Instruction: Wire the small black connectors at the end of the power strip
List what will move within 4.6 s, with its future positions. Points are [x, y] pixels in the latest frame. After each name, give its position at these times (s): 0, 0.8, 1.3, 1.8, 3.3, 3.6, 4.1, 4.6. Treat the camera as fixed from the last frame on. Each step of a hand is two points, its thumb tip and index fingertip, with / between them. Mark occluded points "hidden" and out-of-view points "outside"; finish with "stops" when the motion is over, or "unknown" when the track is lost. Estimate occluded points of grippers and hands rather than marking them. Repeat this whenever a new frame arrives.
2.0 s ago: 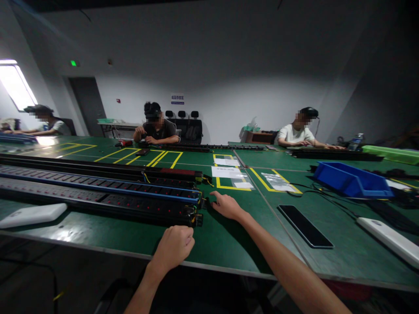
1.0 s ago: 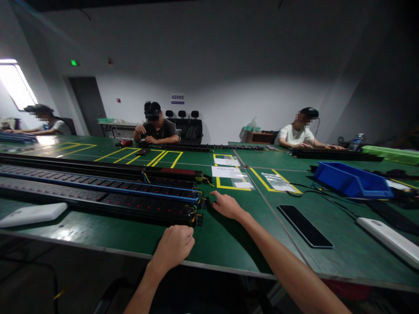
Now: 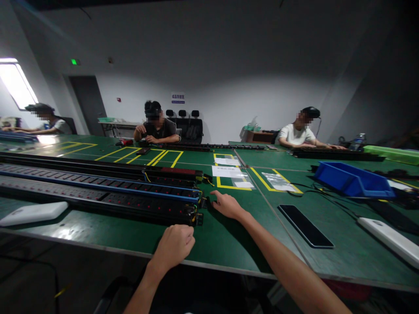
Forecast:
small black connector: [200, 219] [200, 219] [200, 219] [200, 219] [200, 214] [203, 204] [225, 193] [222, 194]
right hand: [214, 203]/[212, 194] [214, 203]/[211, 194] [214, 203]/[212, 194] [214, 203]/[211, 194] [202, 211]/[202, 210] [209, 208]/[209, 209] [227, 187]/[227, 189] [227, 190]/[228, 191]

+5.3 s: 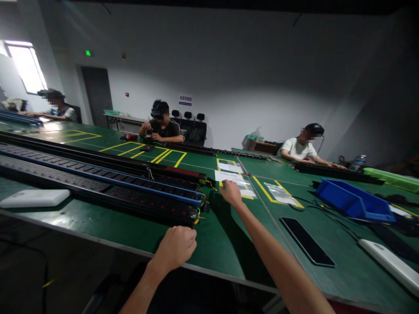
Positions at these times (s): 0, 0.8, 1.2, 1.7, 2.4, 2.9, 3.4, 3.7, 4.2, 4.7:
small black connector: [206, 208] [206, 208] [206, 208] [211, 193] [232, 191] [236, 198] [238, 200] stops
right hand: [222, 187]/[223, 183] [217, 186]/[215, 185] [211, 186]/[211, 186] [212, 189]/[210, 189] [230, 186]/[230, 192] [238, 197]/[237, 198] [241, 200]/[244, 203] [228, 190]/[227, 192] [199, 209]/[200, 211] [198, 210]/[201, 213]

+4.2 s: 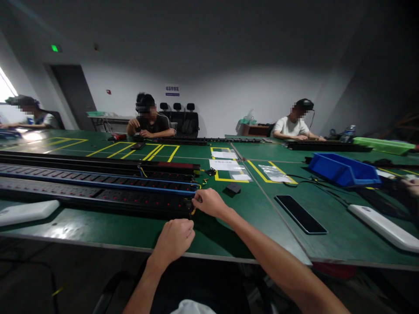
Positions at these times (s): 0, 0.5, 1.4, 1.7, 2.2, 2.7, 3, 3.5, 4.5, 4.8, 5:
short yellow-green wire: [193, 202] [192, 202] [188, 204] [185, 201] [182, 196] [211, 188] hidden hidden hidden hidden hidden
short yellow-green wire: [198, 185] [198, 185] [198, 185] [198, 185] [198, 185] [198, 185] [198, 189] [198, 187] [215, 178] hidden hidden
right hand: [195, 200]/[196, 202] [195, 201]/[197, 203] [192, 208]/[195, 209] [188, 203]/[190, 206] [183, 199]/[185, 203] [215, 185]/[218, 188] [199, 184]/[202, 189] [200, 188]/[201, 190] [216, 181]/[216, 182] [191, 176]/[192, 175] [194, 176]/[198, 179]

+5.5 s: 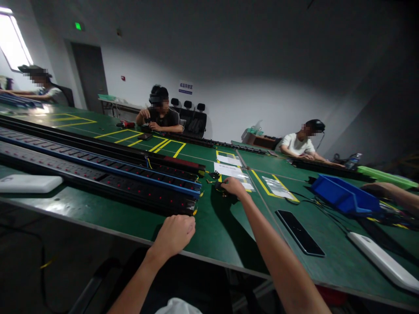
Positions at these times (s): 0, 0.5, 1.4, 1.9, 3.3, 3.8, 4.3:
short yellow-green wire: [207, 173] [206, 174] [191, 170] [218, 174] hidden hidden hidden
right hand: [223, 185]/[223, 185] [207, 175]/[209, 177] [194, 171]/[194, 174] [222, 174]/[221, 176] [250, 180]/[249, 183] unknown

